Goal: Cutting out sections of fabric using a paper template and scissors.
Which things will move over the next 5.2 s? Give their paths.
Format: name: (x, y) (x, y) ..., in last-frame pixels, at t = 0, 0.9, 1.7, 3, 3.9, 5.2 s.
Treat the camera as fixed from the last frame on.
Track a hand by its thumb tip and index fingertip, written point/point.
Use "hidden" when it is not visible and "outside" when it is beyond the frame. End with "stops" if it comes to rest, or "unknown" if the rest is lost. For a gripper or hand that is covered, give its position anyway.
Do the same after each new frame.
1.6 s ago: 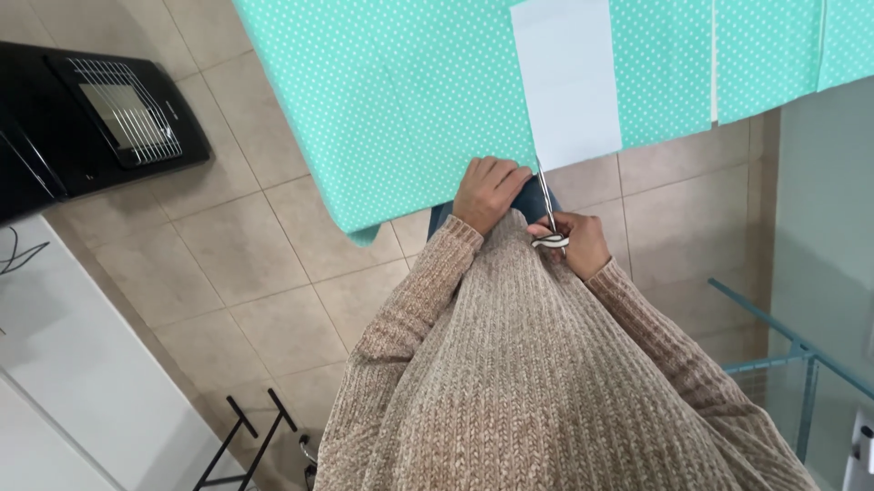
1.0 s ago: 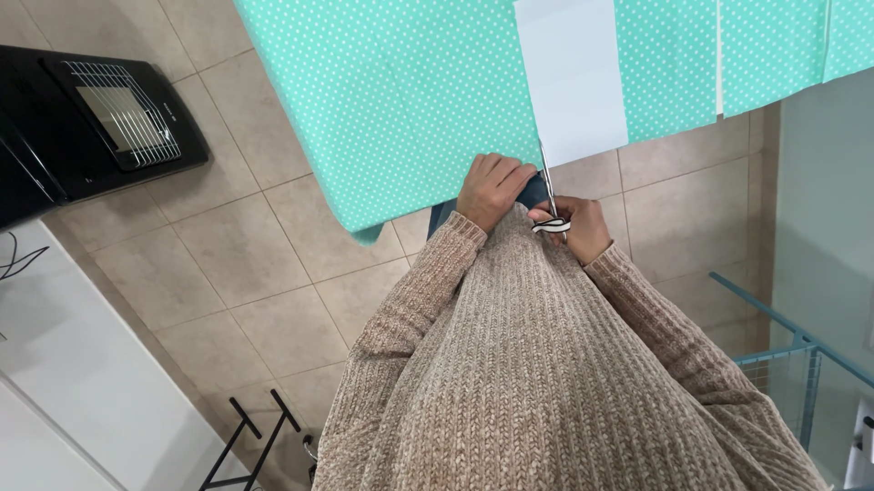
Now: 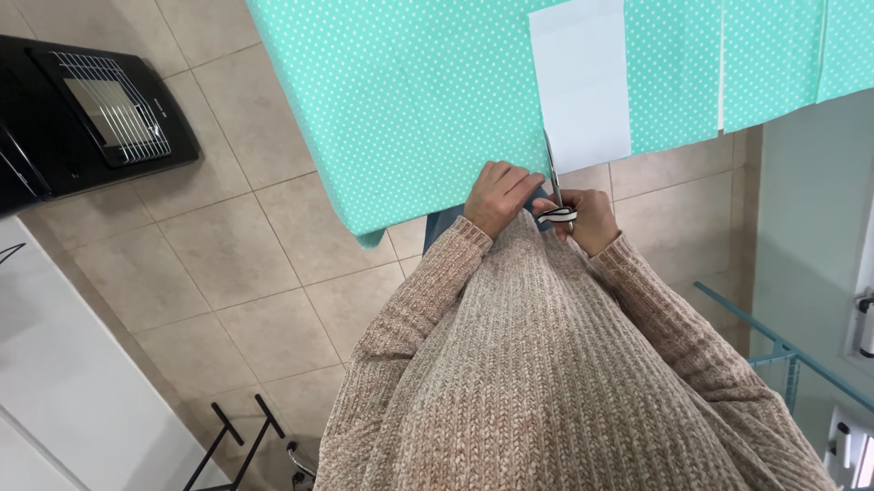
metal scissors with black and white handles: (554, 183) (558, 163) (560, 148) (559, 115) (559, 89) (554, 89)
right hand: (536, 207)/(541, 215) (539, 189)/(551, 204) (543, 172)/(551, 187) (536, 136)/(552, 160) (536, 110)/(552, 138) (535, 116)/(551, 137)

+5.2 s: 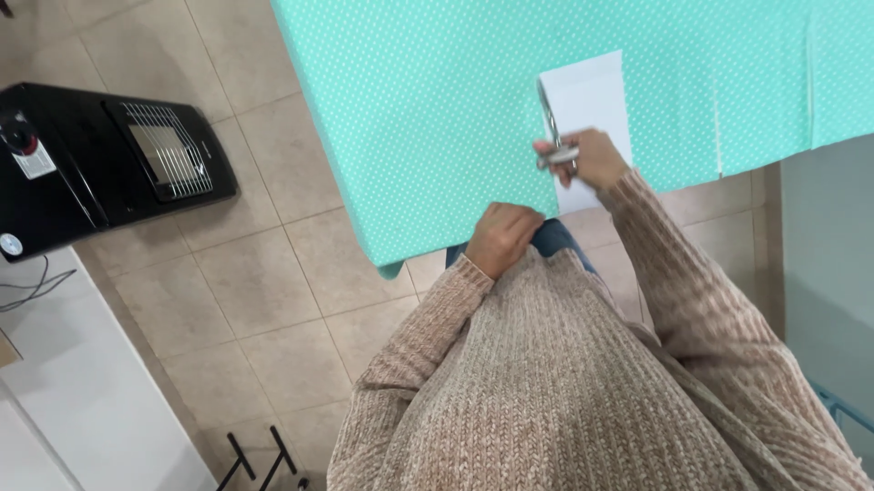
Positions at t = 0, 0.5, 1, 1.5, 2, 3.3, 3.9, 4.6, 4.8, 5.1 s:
metal scissors with black and white handles: (553, 130) (630, 176) (644, 176) (619, 178) (607, 182) (552, 244) (544, 253) (536, 252) (535, 252) (532, 244)
white rectangular paper template: (587, 125) (542, 145) (498, 144) (493, 160) (502, 158) (545, 154) stops
left hand: (538, 216)/(542, 208) (510, 111)/(492, 61) (474, 153)/(455, 124) (475, 161)/(458, 140) (473, 156)/(465, 157) (498, 233)/(491, 223) (508, 229)/(505, 228) stops
right hand: (536, 154)/(552, 173) (602, 197)/(603, 181) (603, 201)/(618, 175) (585, 205)/(596, 180) (577, 207)/(585, 184) (543, 271)/(549, 261) (537, 282)/(543, 275) (527, 273)/(531, 275) (522, 275)/(529, 280) (518, 266)/(524, 274)

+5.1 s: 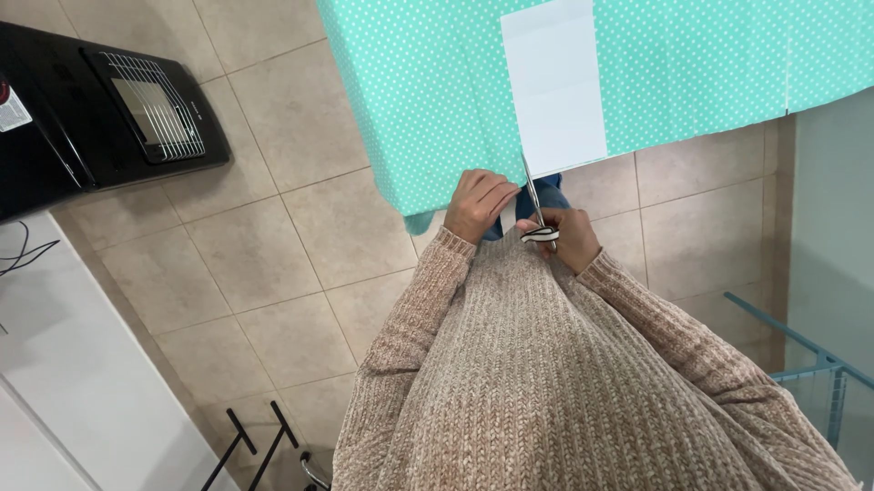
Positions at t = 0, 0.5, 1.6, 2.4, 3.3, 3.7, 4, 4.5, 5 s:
metal scissors with black and white handles: (537, 205) (535, 201) (533, 175) (535, 164) (533, 140) (533, 130) (532, 118) (531, 103) (531, 89)
right hand: (522, 228)/(528, 236) (519, 221)/(528, 234) (518, 194)/(527, 211) (510, 183)/(524, 203) (508, 163)/(520, 183) (510, 153)/(522, 172) (508, 140)/(520, 163) (509, 126)/(522, 150) (505, 111)/(516, 135)

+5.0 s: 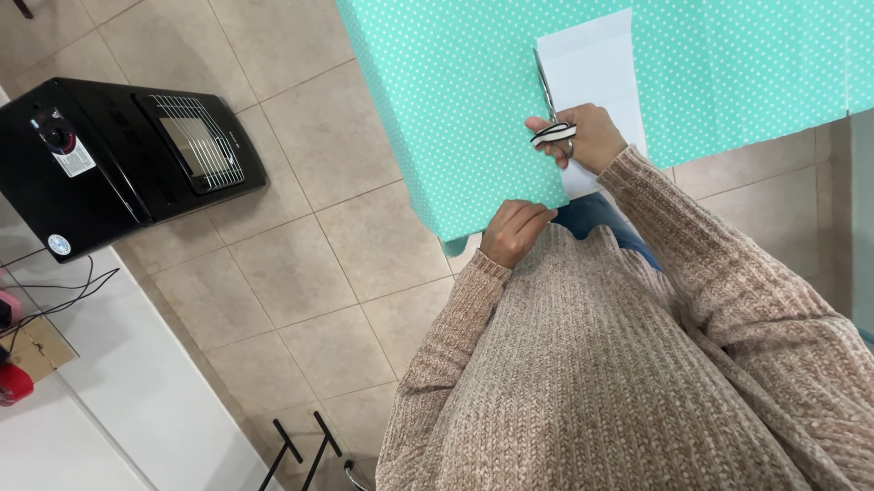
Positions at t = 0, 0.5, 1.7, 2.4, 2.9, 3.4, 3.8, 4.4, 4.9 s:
metal scissors with black and white handles: (550, 104) (547, 94) (634, 173) (816, 206) outside outside outside outside outside
mint green polka dot fabric: (658, 68) (658, 68) (658, 68) (658, 68) (658, 68) (676, 69) (665, 61) (722, 24) (554, 89)
left hand: (549, 213)/(553, 211) (548, 213)/(553, 211) (584, 222)/(590, 215) (661, 192)/(677, 171) (359, 160)/(328, 147) (358, 96)/(331, 86) (317, 73)/(293, 61) (340, 136)/(317, 108) (467, 188)/(430, 162)
right hand: (526, 128)/(539, 149) (522, 118)/(536, 139) (617, 193)/(629, 210) (787, 209)/(780, 210) outside outside (858, 151)/outside outside outside

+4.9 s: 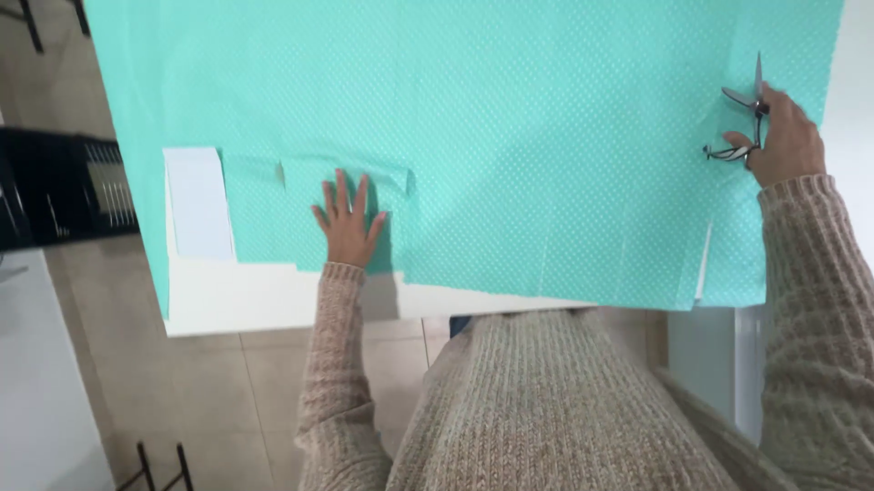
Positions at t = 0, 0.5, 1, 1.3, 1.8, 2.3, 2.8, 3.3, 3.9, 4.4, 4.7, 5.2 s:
metal scissors with black and white handles: (755, 123) (776, 165) (828, 231) (837, 234) (857, 240) (801, 209) (863, 227) (801, 253) (773, 246) (760, 239) (758, 232) (756, 227)
mint green polka dot fabric: (471, 136) (485, 132) (505, 131) (492, 163) (478, 222) stops
left hand: (387, 213)/(364, 177) (390, 221)/(388, 209) (319, 203)/(314, 208) (292, 218)/(282, 221) (370, 249)/(368, 222) (548, 299)/(545, 269) (743, 325)/(747, 277) (734, 328)/(724, 280) (642, 252)/(625, 220) (668, 266)/(671, 236) (690, 287)/(685, 251) (691, 284)/(690, 249)
right hand: (729, 138)/(768, 89) (756, 183)/(787, 134) (801, 233)/(833, 203) unknown

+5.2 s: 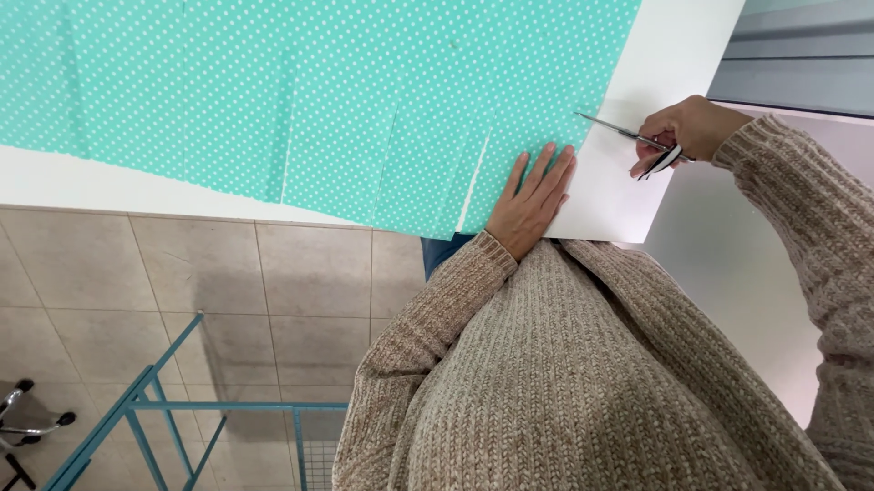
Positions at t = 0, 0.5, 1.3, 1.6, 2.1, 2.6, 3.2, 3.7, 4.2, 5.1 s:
metal scissors with black and white handles: (636, 136) (637, 139) (638, 140) (642, 140) (644, 138) (640, 133) (628, 129) (621, 124) (614, 117) (603, 107)
left hand: (567, 194)/(574, 156) (568, 193)/(576, 156) (568, 195)/(578, 157) (570, 193)/(580, 157) (570, 194)/(579, 156) (572, 193)/(583, 156) (576, 192)/(584, 155) (578, 189)/(588, 154) (577, 188)/(593, 153) (577, 186)/(596, 151)
right hand: (655, 132)/(646, 159) (651, 141)/(648, 163) (657, 142)/(650, 163) (662, 141)/(655, 166) (662, 149)/(660, 164) (653, 146)/(656, 163) (643, 146)/(643, 157) (635, 154)/(636, 150) (632, 144)/(631, 143) (618, 130)/(617, 132)

